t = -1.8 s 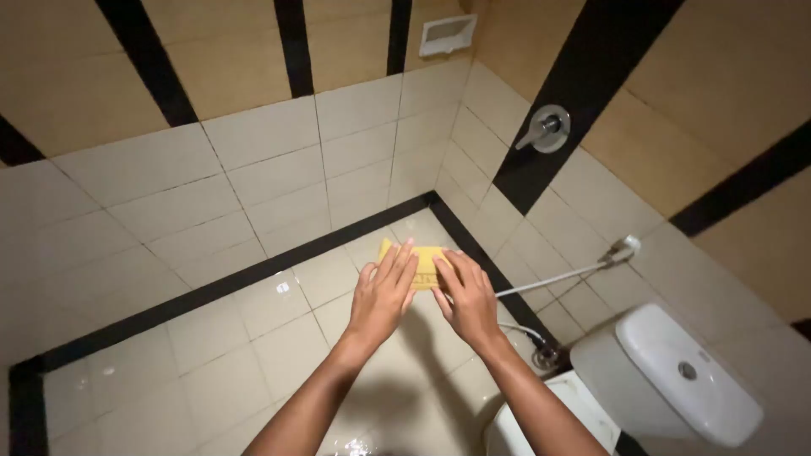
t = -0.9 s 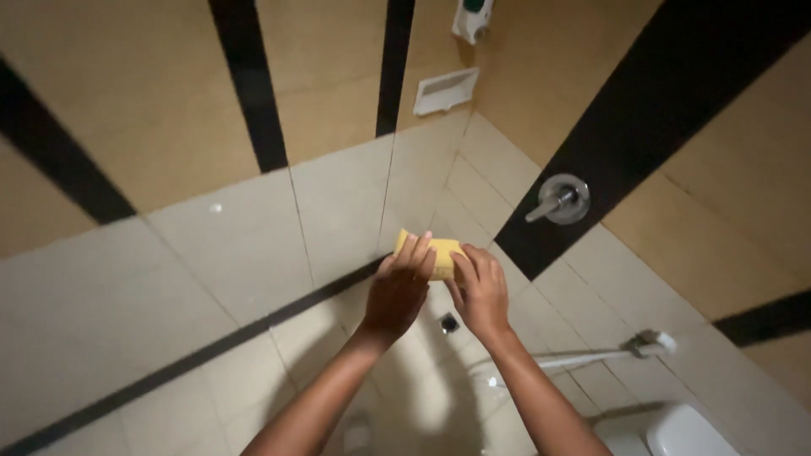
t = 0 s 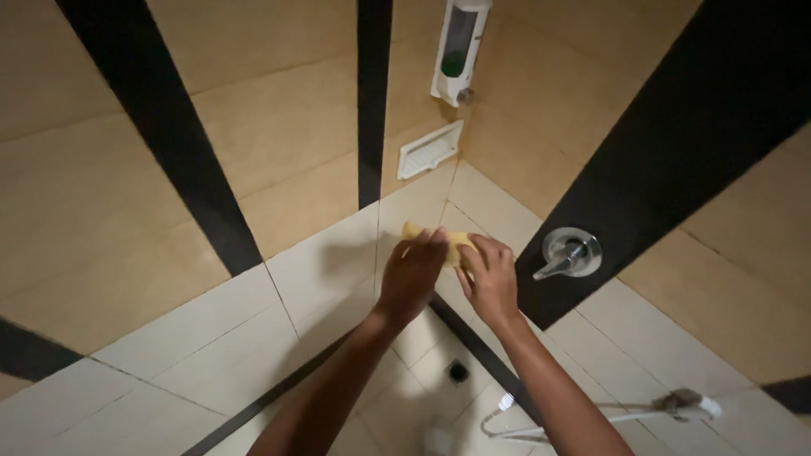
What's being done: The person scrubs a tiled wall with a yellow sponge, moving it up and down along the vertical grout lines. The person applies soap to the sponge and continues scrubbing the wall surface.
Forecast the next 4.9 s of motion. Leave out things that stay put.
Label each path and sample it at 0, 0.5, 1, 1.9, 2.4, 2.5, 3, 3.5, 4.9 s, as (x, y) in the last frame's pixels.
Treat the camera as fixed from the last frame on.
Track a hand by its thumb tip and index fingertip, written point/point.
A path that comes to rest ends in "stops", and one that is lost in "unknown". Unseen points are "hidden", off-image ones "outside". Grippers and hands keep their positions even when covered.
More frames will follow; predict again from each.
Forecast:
yellow sponge: (444, 244) (465, 199) (467, 156) (420, 157) (427, 140) (423, 139) (425, 138) (418, 135) (410, 137)
left hand: (430, 263)/(444, 239) (450, 217)/(458, 200) (459, 176)/(456, 159) (409, 162)/(383, 147) (405, 154)/(390, 136) (405, 155)/(386, 134) (406, 154)/(381, 132) (402, 151)/(375, 132) (390, 150)/(373, 129)
right hand: (460, 267)/(460, 246) (467, 217)/(465, 194) (476, 168)/(466, 157) (435, 180)/(439, 161) (436, 158)/(441, 152) (439, 162)/(440, 148) (441, 148)/(465, 127) (441, 131)/(484, 98) (428, 126)/(459, 93)

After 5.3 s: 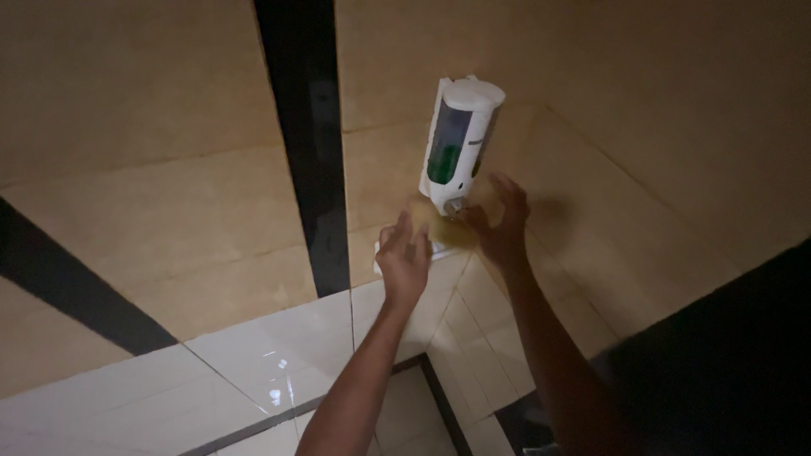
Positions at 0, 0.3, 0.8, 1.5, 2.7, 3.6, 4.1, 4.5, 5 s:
yellow sponge: (447, 223) (447, 222) (439, 235) (328, 290) (302, 320) (306, 327) (305, 343) (227, 379) (131, 427)
left hand: (422, 233)/(407, 210) (421, 231)/(408, 206) (404, 242)/(393, 217) (284, 311)/(258, 291) (296, 367)/(250, 331) (296, 370)/(268, 334) (286, 416)/(248, 374) outside outside
right hand: (464, 211)/(493, 178) (457, 205)/(487, 172) (443, 273)/(479, 239) (382, 304)/(378, 276) (326, 338)/(324, 306) (329, 340)/(317, 316) (346, 338)/(342, 327) (267, 381)/(274, 378) (188, 418)/(186, 408)

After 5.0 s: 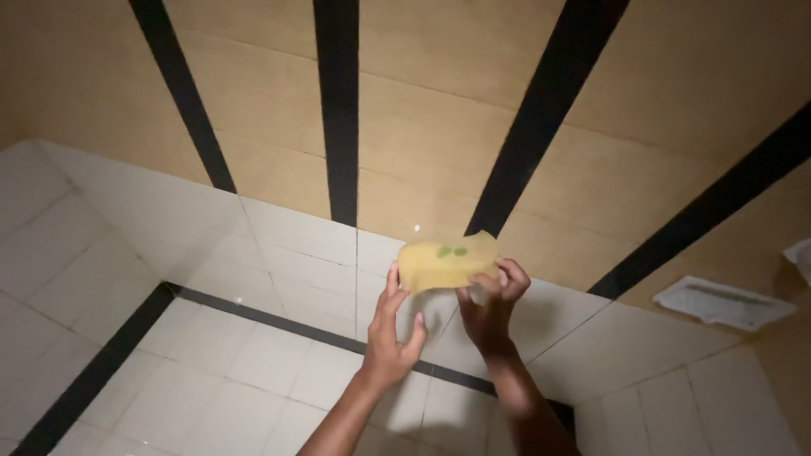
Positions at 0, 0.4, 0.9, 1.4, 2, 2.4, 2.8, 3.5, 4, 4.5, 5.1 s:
yellow sponge: (447, 263) (446, 244) (512, 139) outside (474, 130) (518, 136) (631, 27) (638, 94) (602, 144) outside (577, 156)
left hand: (418, 315)/(406, 284) (412, 289)/(401, 250) (474, 190)/(469, 132) (507, 27)/outside (453, 169)/(447, 121) (488, 165)/(490, 120) (590, 65)/outside (592, 125)/(619, 65) (565, 160)/(584, 117) outside (545, 184)/(558, 139)
right hand: (463, 282)/(478, 275) (458, 267)/(472, 253) (525, 176)/(545, 135) (564, 18)/outside (491, 170)/(496, 129) (535, 168)/(545, 134) (640, 70)/(674, 13) (641, 135)/(660, 102) (613, 170)/(629, 146) outside (580, 188)/(588, 163)

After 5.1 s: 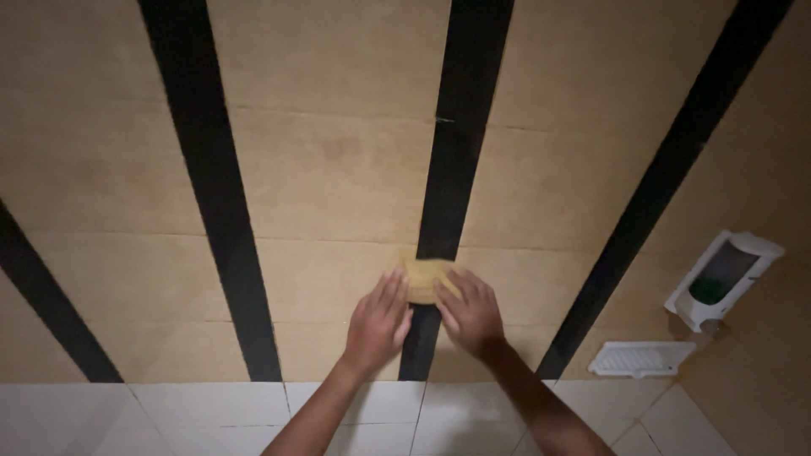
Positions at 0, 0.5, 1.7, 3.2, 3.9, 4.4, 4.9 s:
yellow sponge: (427, 281) (437, 216) (428, 291) (383, 263) (419, 256) (427, 278) (439, 150)
left hand: (409, 310)/(405, 274) (419, 235)/(416, 191) (408, 309)/(410, 275) (366, 280)/(358, 245) (402, 278)/(398, 243) (391, 296)/(404, 262) (405, 172)/(414, 125)
right hand: (441, 306)/(438, 284) (456, 237)/(456, 213) (449, 313)/(443, 298) (405, 279)/(398, 259) (443, 279)/(434, 258) (446, 296)/(444, 283) (462, 177)/(459, 151)

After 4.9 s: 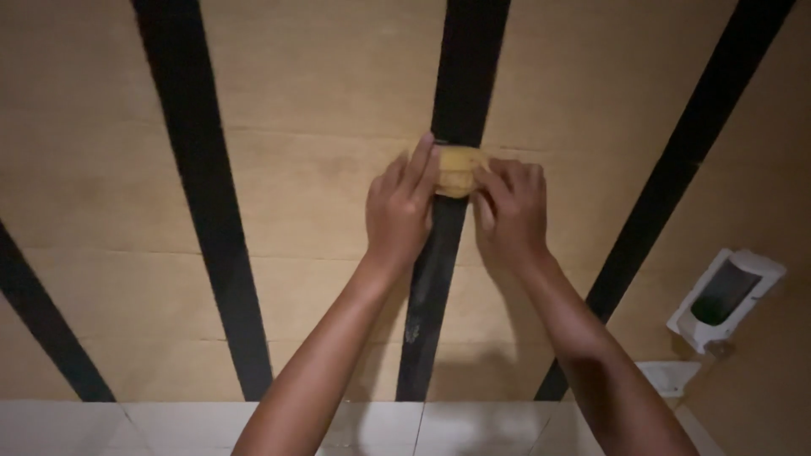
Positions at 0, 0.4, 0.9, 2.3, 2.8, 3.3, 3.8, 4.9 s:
yellow sponge: (456, 170) (434, 270) (427, 288) (427, 284) (442, 155) (423, 305) (414, 311) (394, 373)
left hand: (424, 190)/(435, 147) (415, 293)/(418, 261) (403, 309)/(410, 274) (405, 300)/(409, 272) (413, 167)/(417, 133) (405, 327)/(403, 297) (404, 343)/(389, 304) (383, 410)/(375, 370)
right hand: (477, 195)/(476, 171) (454, 291)/(452, 272) (445, 305)/(442, 289) (445, 300)/(441, 285) (464, 174)/(464, 159) (445, 324)/(438, 308) (424, 334)/(430, 302) (412, 388)/(411, 365)

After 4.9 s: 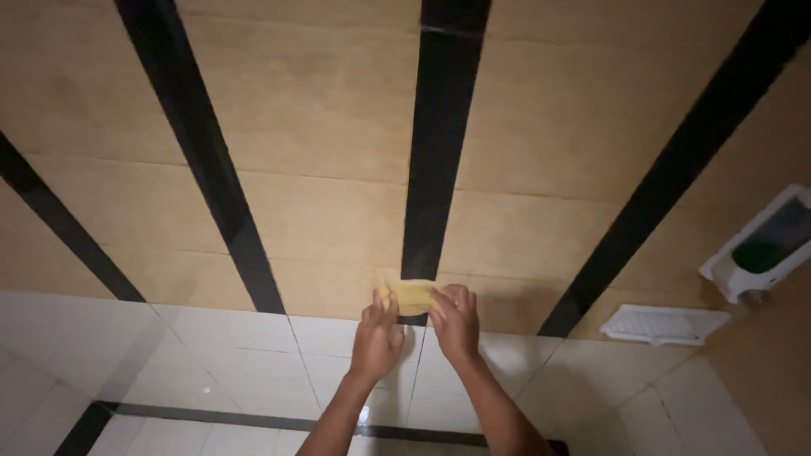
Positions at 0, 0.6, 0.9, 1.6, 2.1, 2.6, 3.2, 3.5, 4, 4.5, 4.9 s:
yellow sponge: (412, 295) (431, 221) (430, 284) (441, 256) (446, 242) (449, 284) (516, 61) (487, 146) (466, 202) (477, 45) (403, 160)
left hand: (399, 330)/(391, 291) (418, 255)/(408, 210) (410, 315)/(409, 276) (420, 293)/(412, 246) (430, 274)/(423, 235) (435, 329)/(428, 293) (505, 121)/(471, 28) (477, 197)/(460, 128) (448, 251)/(436, 196) (456, 101)/(435, 8) (382, 201)/(364, 149)
right hand: (430, 311)/(430, 289) (453, 238)/(461, 215) (448, 300)/(449, 282) (457, 271)/(468, 247) (460, 263)/(473, 241) (465, 303)/(467, 288) (540, 87)/(567, 42) (510, 180)/(521, 157) (471, 227)/(490, 193) (488, 76)/(510, 14) (418, 192)/(416, 155)

